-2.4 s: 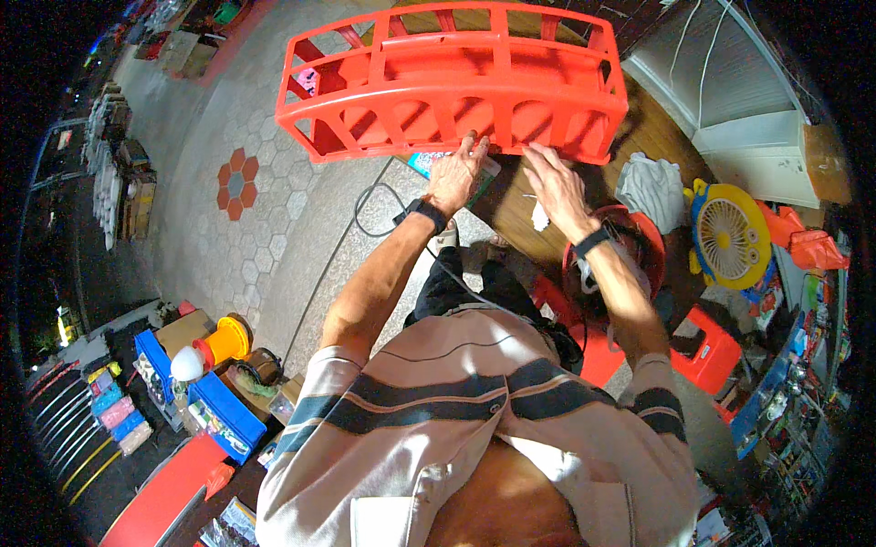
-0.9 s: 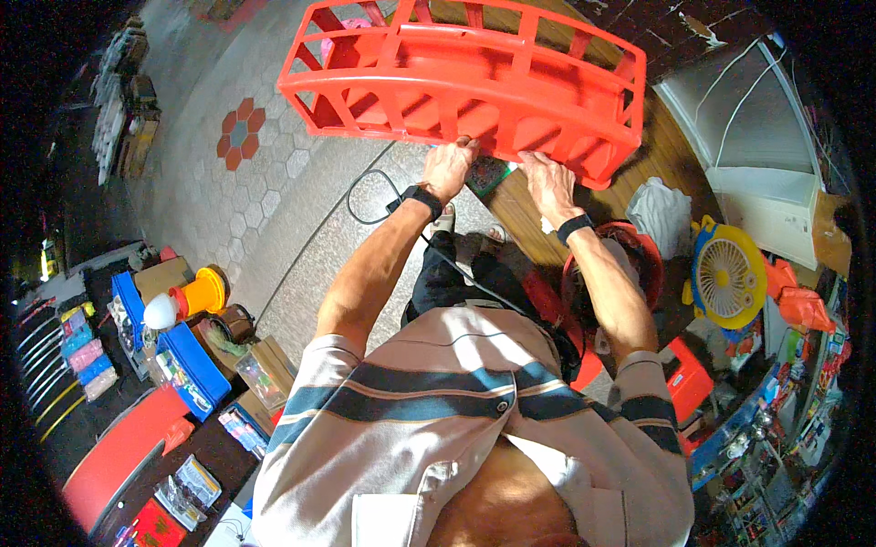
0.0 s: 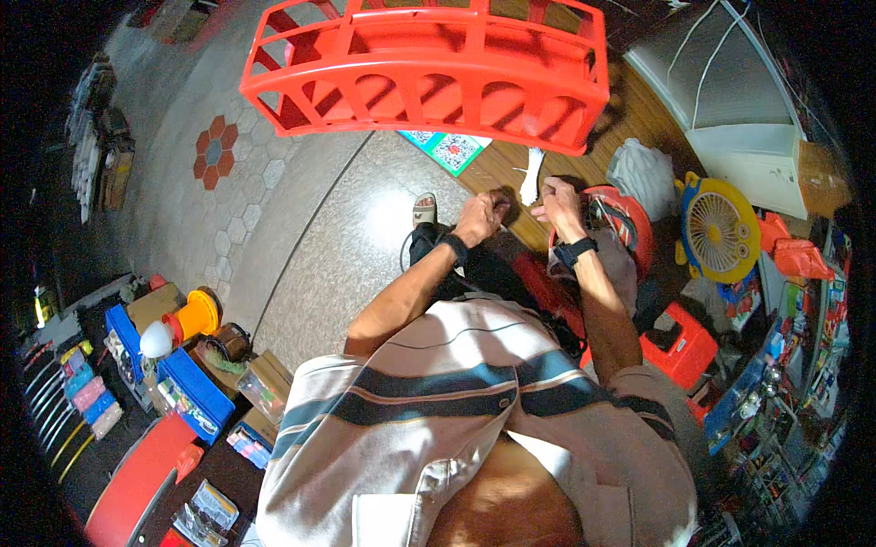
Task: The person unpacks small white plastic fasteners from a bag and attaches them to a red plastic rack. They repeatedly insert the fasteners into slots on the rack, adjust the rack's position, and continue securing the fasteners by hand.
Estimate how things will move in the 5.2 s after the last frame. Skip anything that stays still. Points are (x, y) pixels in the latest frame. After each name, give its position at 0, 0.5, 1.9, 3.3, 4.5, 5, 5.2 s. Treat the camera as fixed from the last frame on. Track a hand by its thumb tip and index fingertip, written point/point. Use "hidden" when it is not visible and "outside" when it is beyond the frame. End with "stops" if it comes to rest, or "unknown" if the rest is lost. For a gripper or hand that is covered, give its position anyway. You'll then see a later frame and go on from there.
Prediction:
white plastic zip tie: hidden (516, 187) (495, 197) (474, 160) (475, 142) (491, 156) hidden
left hand: (508, 206)/(507, 203) (513, 189)/(511, 189) (486, 221)/(486, 223) (434, 142)/(437, 137) (438, 137)/(438, 129) (428, 141)/(439, 129) (426, 141)/(438, 129)
right hand: (546, 191)/(541, 182) (527, 182)/(529, 193) (497, 185)/(498, 184) (479, 163)/(474, 163) (486, 148)/(485, 143) (498, 160)/(498, 157) (567, 176)/(574, 162)

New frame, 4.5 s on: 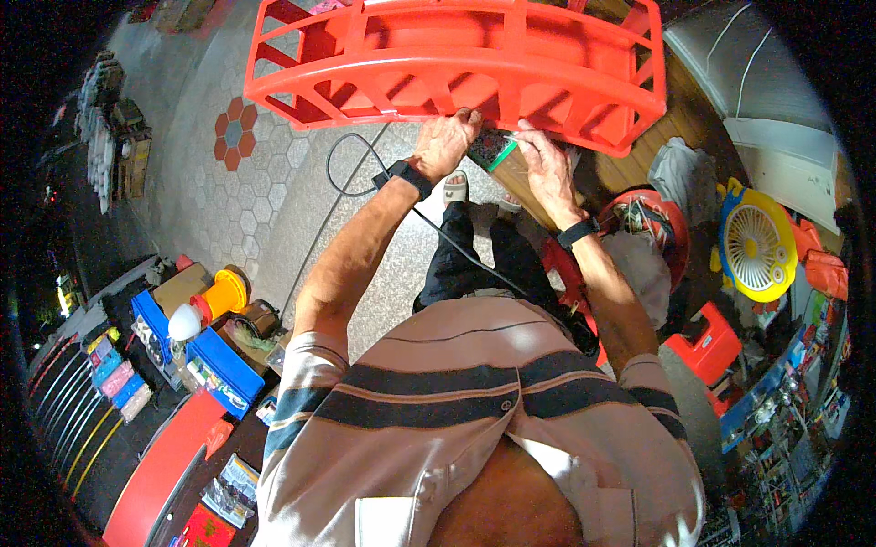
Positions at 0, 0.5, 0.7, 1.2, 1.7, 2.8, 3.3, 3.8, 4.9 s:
white plastic zip tie: (511, 135) (528, 154) hidden hidden hidden (543, 159) (509, 152) (503, 143) (490, 134)
right hand: (523, 143)/(520, 137) (535, 159)/(535, 154) (608, 179)/(616, 164) (630, 140)/(622, 152) (628, 139)/(618, 157) (540, 172)/(540, 164) (509, 153)/(503, 148) (504, 142)/(500, 136) (507, 133)/(498, 126)

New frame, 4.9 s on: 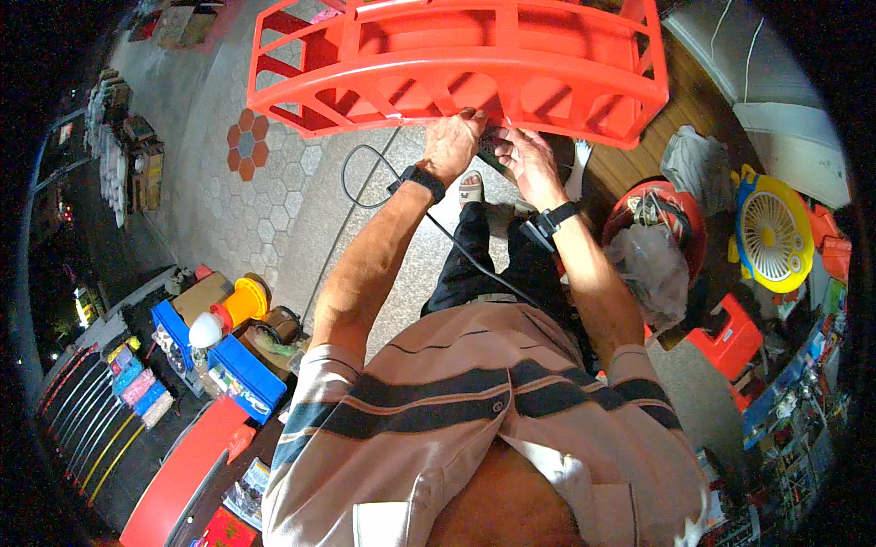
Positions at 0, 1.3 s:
white plastic zip tie: (498, 133) (517, 137)

